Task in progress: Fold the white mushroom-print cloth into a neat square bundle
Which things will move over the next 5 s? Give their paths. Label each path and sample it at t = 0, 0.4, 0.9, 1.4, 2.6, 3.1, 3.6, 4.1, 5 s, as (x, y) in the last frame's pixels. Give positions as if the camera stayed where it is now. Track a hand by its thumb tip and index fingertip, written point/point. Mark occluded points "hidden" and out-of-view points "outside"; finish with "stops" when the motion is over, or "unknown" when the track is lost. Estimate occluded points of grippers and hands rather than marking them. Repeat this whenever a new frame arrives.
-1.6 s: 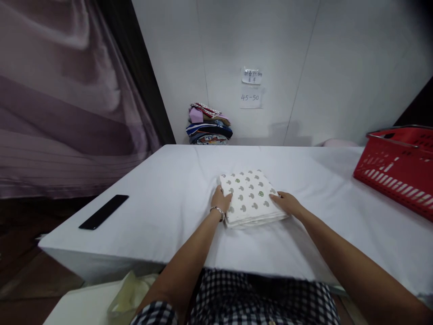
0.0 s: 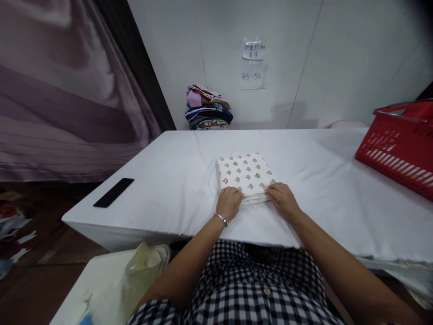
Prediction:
left hand: (243, 197)/(244, 198) (245, 199)/(244, 197) (245, 199)/(245, 197) (244, 198)/(244, 197) (246, 198)/(247, 197) (246, 200)/(246, 200) (246, 200)/(244, 200) (246, 200)/(247, 200) (230, 191)/(227, 187)
right hand: (269, 193)/(264, 192) (267, 197)/(262, 193) (269, 194)/(262, 192) (268, 197)/(262, 191) (266, 197)/(260, 192) (267, 199)/(262, 196) (263, 199)/(260, 197) (262, 199)/(260, 198) (269, 185)/(267, 183)

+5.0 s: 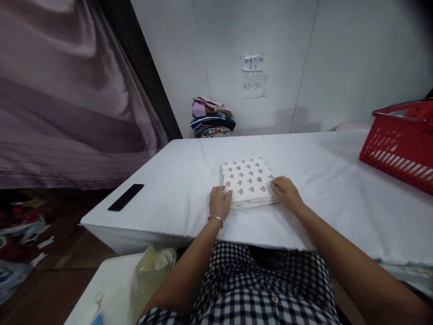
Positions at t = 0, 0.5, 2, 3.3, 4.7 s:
left hand: (232, 193)/(229, 190) (232, 182)/(229, 178) (246, 192)/(248, 194) (249, 196)/(249, 194) (249, 195)/(249, 195)
right hand: (270, 187)/(268, 186) (272, 182)/(277, 174) (266, 198)/(264, 195) stops

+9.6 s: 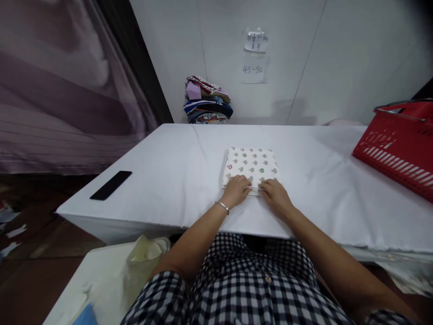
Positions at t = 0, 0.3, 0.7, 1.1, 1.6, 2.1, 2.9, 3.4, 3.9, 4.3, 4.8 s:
left hand: (251, 189)/(251, 187) (250, 187)/(249, 188) (250, 192)/(249, 190) (249, 191)/(248, 191) (248, 191)/(248, 189) (255, 185)/(253, 183) (255, 184)/(253, 181) (254, 183)/(252, 181) (255, 182)/(252, 181) (254, 180)/(252, 179) (256, 185)/(255, 179)
right hand: (261, 190)/(257, 187) (262, 190)/(258, 189) (259, 194)/(257, 192) (259, 194)/(257, 192) (265, 192)/(258, 189) (268, 185)/(266, 181) (267, 185)/(266, 181) (268, 184)/(265, 179) (269, 183)/(265, 179) (264, 187)/(262, 186) (264, 184)/(265, 186)

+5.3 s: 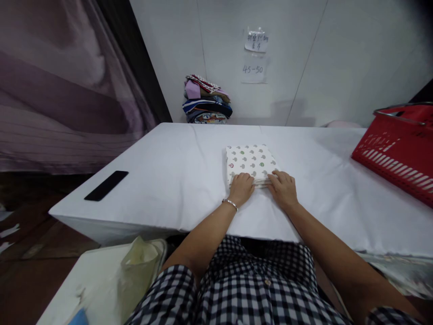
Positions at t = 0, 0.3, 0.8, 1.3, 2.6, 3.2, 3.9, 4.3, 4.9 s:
left hand: (253, 185)/(253, 183) (250, 183)/(254, 180) (247, 182)/(253, 180) (242, 185)/(248, 179) (237, 190)/(244, 179) (246, 186)/(248, 184) stops
right hand: (269, 184)/(267, 176) (270, 182)/(268, 179) (271, 183)/(268, 180) (272, 184)/(268, 180) (274, 184)/(269, 179) (275, 185)/(269, 179) (276, 176)/(279, 177) (277, 176)/(281, 180) (278, 176)/(281, 181)

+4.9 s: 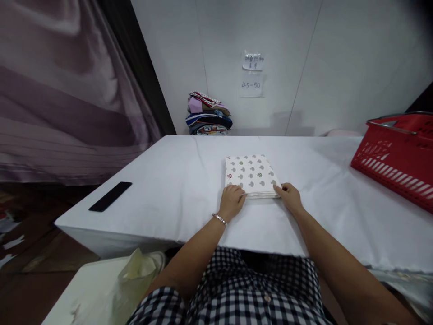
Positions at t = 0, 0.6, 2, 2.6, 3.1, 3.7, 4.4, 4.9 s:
white mushroom-print cloth: (250, 174) (256, 175) (259, 172) (252, 170) stops
left hand: (245, 195)/(246, 195) (254, 206)/(255, 199) (233, 180)/(239, 175) (235, 184)/(238, 181) stops
right hand: (276, 186)/(279, 190) (285, 176)/(286, 168) (273, 196)/(266, 192) (276, 190)/(272, 187) (275, 193)/(272, 188) (277, 192)/(271, 187) (278, 192)/(273, 187) (273, 187)/(272, 186)

